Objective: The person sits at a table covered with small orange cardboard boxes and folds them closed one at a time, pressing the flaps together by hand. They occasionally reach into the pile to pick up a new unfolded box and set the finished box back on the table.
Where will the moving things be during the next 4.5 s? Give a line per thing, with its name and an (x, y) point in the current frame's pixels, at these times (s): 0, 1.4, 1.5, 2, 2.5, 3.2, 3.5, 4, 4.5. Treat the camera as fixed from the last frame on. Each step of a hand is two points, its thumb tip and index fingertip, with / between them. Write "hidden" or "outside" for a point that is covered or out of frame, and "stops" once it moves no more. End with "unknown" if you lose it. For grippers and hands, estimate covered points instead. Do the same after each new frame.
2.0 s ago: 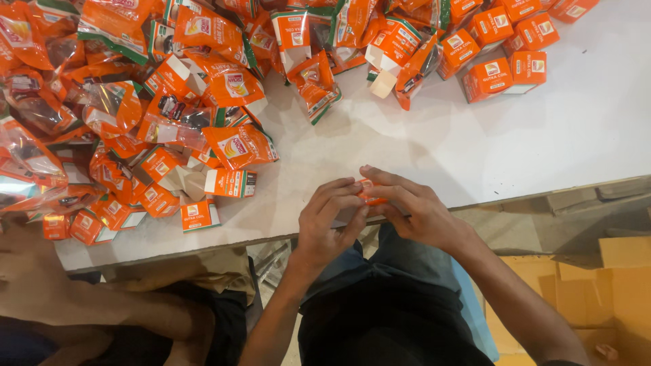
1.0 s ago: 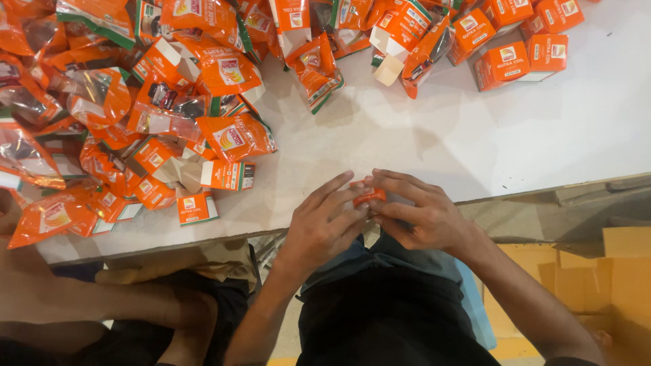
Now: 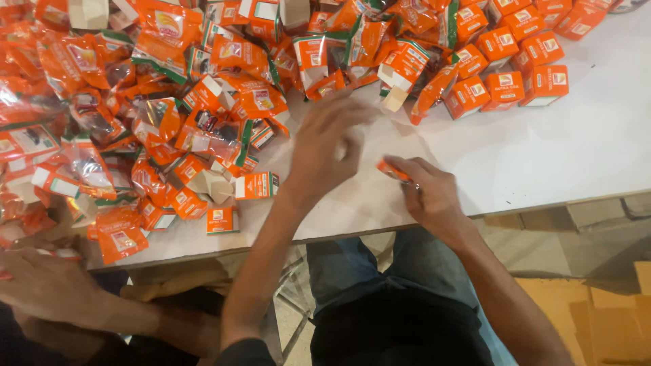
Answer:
small orange box: hidden (376, 162) (375, 166) (381, 175) (370, 174) (367, 170) (367, 169) (373, 174) (372, 180)
orange plastic pouch: (395, 171) (430, 148) (426, 165) (382, 178) (374, 169) (368, 166) hidden hidden hidden
left hand: (351, 144)/(367, 123) (380, 181)/(361, 149) (382, 184)/(362, 146) (385, 196)/(371, 156) (385, 192)/(365, 155) (369, 176)/(355, 157) (369, 188)/(364, 166) (369, 191)/(367, 181) (372, 196)/(369, 182)
right hand: (407, 182)/(387, 158) (422, 161)/(434, 130) (414, 170)/(426, 140) (388, 195)/(384, 168) (384, 176)/(381, 169) (377, 196)/(384, 158) (381, 191)/(371, 165) (387, 188)/(377, 178) (384, 188)/(375, 170)

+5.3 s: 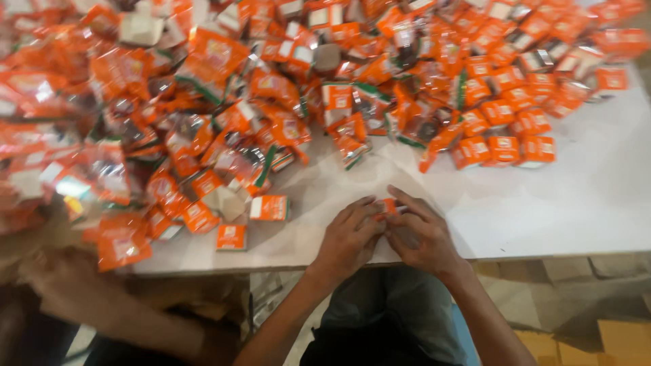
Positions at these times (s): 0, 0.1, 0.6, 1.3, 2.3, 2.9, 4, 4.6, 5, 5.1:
small orange box: (386, 209) (394, 205) (460, 170) stops
small orange box: (269, 208) (269, 208) (296, 207) (375, 228) (379, 239) (388, 232) (391, 232) (393, 238) (390, 232) (384, 227)
orange plastic pouch: (350, 139) (350, 139) (354, 131) (430, 242) (424, 231) (394, 220) (397, 231) (398, 243) (390, 237) (388, 232)
left hand: (379, 233)/(383, 222) (365, 231)/(371, 212) (314, 215)/(296, 192) (389, 247)/(373, 213) (396, 255)/(376, 194) (400, 255)/(384, 195) (394, 253)/(389, 199) (394, 260)/(392, 207) (401, 261)/(393, 206) (400, 254)/(388, 202)
right hand: (391, 233)/(391, 220) (399, 215)/(404, 207) (341, 170)/(340, 140) (442, 220)/(418, 245) (438, 247)/(415, 219) (401, 242)/(403, 216) (411, 245)/(401, 219) (397, 264)/(396, 230) (395, 241)/(396, 228) (391, 237)/(392, 224)

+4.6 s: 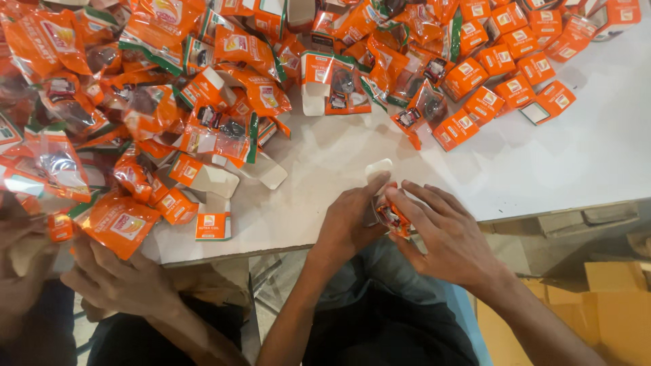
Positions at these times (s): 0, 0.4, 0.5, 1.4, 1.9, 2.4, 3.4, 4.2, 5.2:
small orange box: (387, 206) (383, 200) (378, 196) (370, 196) (374, 193) (378, 196) (382, 199) (462, 150) (462, 150)
orange plastic pouch: (393, 213) (383, 206) (380, 201) (371, 191) (373, 189) hidden hidden hidden hidden
orange plastic pouch: (419, 113) (419, 113) (419, 113) (419, 113) (419, 113) (419, 113) (419, 113) (419, 114) (414, 189)
left hand: (389, 227)/(384, 173) (397, 228)/(384, 173) (395, 221)/(380, 169) (383, 207)/(359, 175) (375, 210)/(351, 180) (369, 218)/(373, 188) (368, 214)/(370, 204) (406, 128)/(403, 106) (289, 88)/(310, 65)
right hand: (393, 232)/(389, 198) (389, 209)/(389, 195) (385, 205)/(385, 191) (374, 234)/(379, 190) (363, 238)/(371, 191) (380, 222)/(379, 193) (389, 209)/(386, 201) (441, 182)/(465, 153) (401, 179)/(392, 171)

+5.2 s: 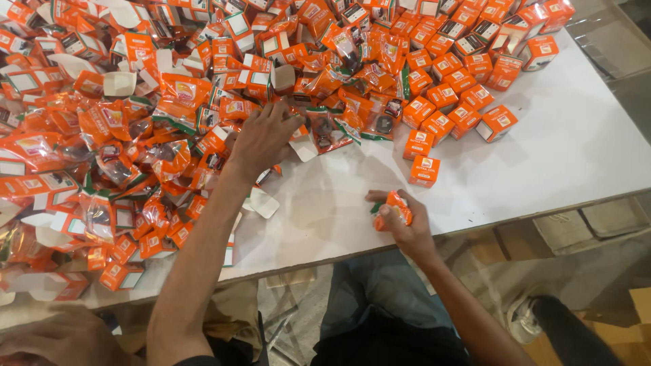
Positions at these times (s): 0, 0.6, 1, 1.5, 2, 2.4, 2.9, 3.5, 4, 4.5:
small orange box: (299, 138) (330, 192) (347, 210) (360, 215) (360, 219) (355, 219) (355, 215) (353, 214) (357, 220) (359, 216)
orange plastic pouch: (393, 210) (405, 211) (409, 213) (387, 210) (358, 218) (356, 215) (353, 217) hidden hidden hidden
left hand: (285, 140)/(299, 120) (330, 207)/(319, 172) (364, 229)/(335, 185) (371, 235)/(354, 203) (373, 238)/(359, 208) (373, 236)/(358, 206) (362, 238)/(339, 206) (355, 234)/(352, 209) (357, 243)/(359, 225) (367, 239)/(361, 226)
right hand: (384, 204)/(377, 198) (402, 191)/(391, 205) (404, 192)/(401, 225) (399, 196)/(388, 210) (368, 216)/(372, 210) (363, 224)/(360, 206) (357, 248)/(356, 212) (365, 235)/(363, 209) (371, 239)/(370, 224) (377, 231)/(367, 221)

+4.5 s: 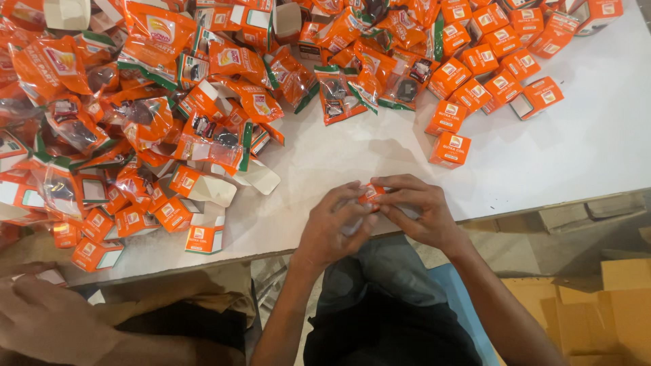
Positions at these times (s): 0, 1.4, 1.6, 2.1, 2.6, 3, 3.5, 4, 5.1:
small orange box: (371, 195) (419, 114) stops
small orange box: hidden (325, 184) (323, 184) (341, 188) (354, 190) (356, 195) (359, 194) (358, 190) (357, 186)
orange plastic pouch: (340, 96) (334, 86) (380, 149) (364, 191) (394, 186) (357, 196) (358, 186) (353, 193) (353, 190)
left hand: (373, 217)/(370, 204) (334, 191)/(318, 183) (331, 189)/(314, 166) (360, 216)/(331, 173) (374, 212)/(350, 171) (369, 205)/(359, 174) (378, 212)/(358, 170) (378, 206)/(343, 165) (363, 200)/(341, 175)
right hand: (385, 209)/(375, 198) (335, 127)/(321, 97) (381, 179)/(365, 151) (382, 200)/(385, 196) (406, 194)/(419, 191) (375, 217)/(370, 202) (372, 211)/(370, 185) (363, 206)/(364, 186) (365, 211)/(359, 179)

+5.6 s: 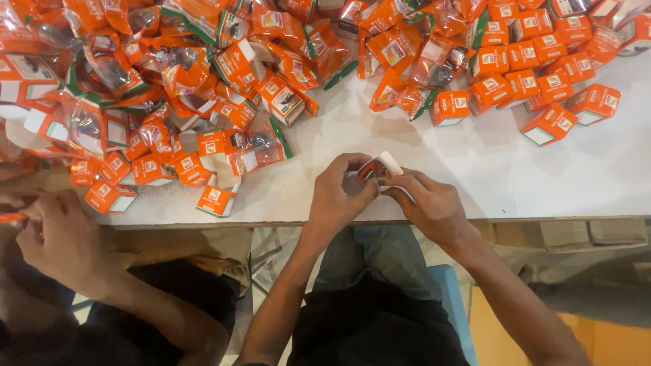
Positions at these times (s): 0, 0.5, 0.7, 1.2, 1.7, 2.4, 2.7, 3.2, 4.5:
small orange box: (374, 172) (379, 170) (382, 173) (379, 177) (382, 184) (385, 177) (384, 182) (385, 183) (409, 141)
orange plastic pouch: (264, 144) (264, 144) (264, 144) (264, 144) (264, 144) (264, 144) (264, 144) (264, 144) (374, 206)
left hand: (375, 181)/(366, 159) (377, 172)/(374, 160) (372, 196)/(380, 164) (366, 196)/(379, 172) (372, 202)/(381, 189) (384, 195)/(383, 187) (384, 210)/(382, 198) (384, 203)/(384, 194) (304, 153)/(289, 147)
right hand: (387, 193)/(389, 178) (377, 196)/(393, 165) (379, 196)/(388, 168) (380, 201)/(384, 180) (392, 199)/(397, 183) (395, 190)/(393, 181) (398, 197)/(391, 186) (398, 204)/(393, 191) (362, 217)/(364, 193)

